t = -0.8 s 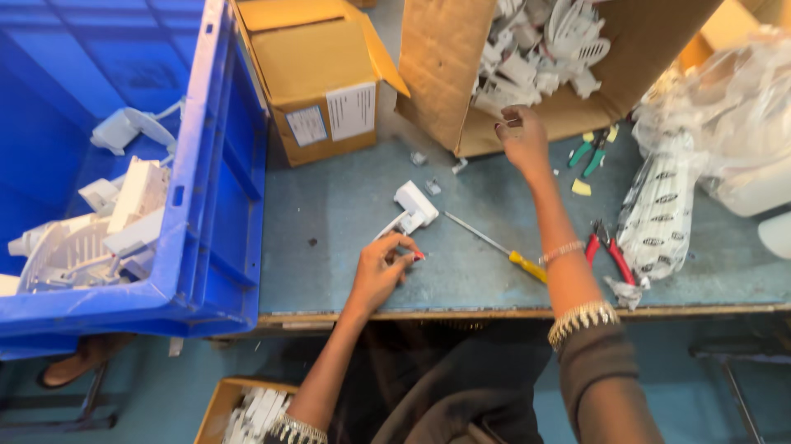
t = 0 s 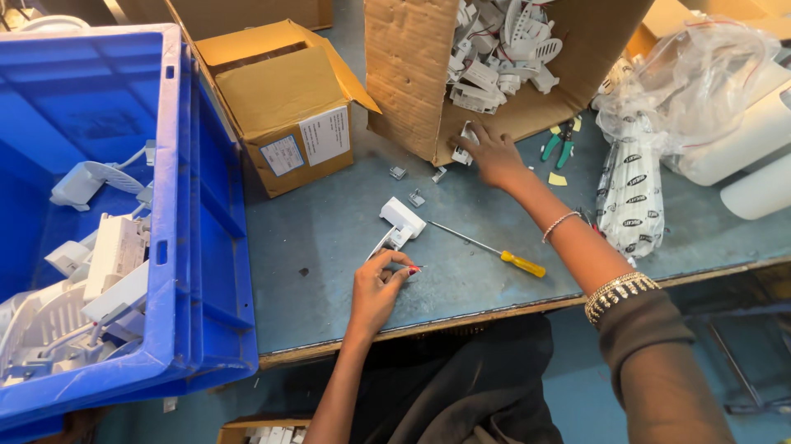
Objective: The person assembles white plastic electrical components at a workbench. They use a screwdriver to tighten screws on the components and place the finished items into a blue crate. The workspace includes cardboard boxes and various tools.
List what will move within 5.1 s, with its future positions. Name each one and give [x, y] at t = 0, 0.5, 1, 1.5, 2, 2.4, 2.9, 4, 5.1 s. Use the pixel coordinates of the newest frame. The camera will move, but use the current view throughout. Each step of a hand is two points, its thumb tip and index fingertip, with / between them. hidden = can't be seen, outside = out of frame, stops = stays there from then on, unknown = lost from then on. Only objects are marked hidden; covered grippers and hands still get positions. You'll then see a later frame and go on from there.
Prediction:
white rectangular LED driver module: [465, 144] [457, 227] [456, 284] stops
yellow-handled screwdriver: [496, 252] [496, 252] [496, 252] [588, 232] [533, 269] [505, 263] [496, 261] stops
white plastic fixture with oval grille and wires: [399, 227] [396, 228] [401, 232] [416, 242] [416, 243] [414, 241] [413, 239] [418, 237] [419, 236]
left hand: [407, 273]/[408, 269] [407, 270]/[405, 265] [412, 275]/[408, 270] [421, 294]/[424, 285] [422, 290]/[422, 284] [423, 288]/[422, 283] stops
right hand: [479, 162]/[460, 137] [456, 242]/[448, 211] [504, 271]/[518, 245] [650, 223]/[644, 224] [646, 253]/[581, 276] [584, 238]/[540, 267] [568, 233]/[528, 263] [553, 226]/[523, 258] [552, 228]/[527, 259]

